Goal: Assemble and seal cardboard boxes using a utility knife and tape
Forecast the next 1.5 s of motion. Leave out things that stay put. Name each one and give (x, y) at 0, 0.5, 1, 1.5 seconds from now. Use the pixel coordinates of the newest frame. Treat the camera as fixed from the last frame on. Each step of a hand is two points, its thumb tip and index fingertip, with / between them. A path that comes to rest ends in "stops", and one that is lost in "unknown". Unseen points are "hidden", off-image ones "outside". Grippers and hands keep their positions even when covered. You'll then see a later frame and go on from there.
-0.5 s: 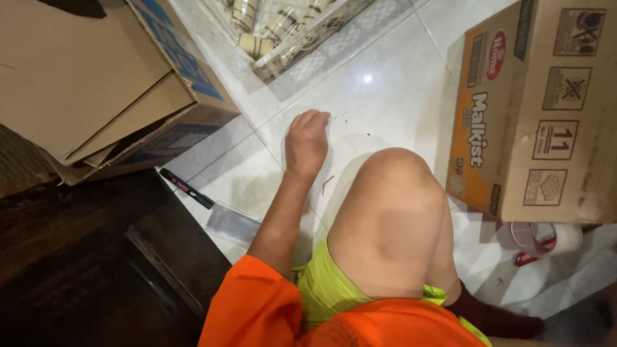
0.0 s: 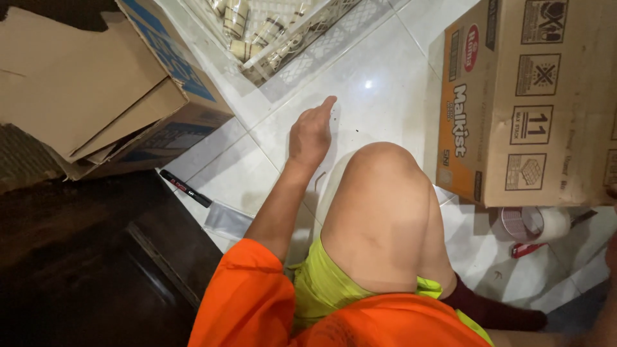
left hand: (324, 113)/(331, 99) (322, 126)/(345, 98) (322, 122)/(338, 94) (453, 201)/(422, 143)

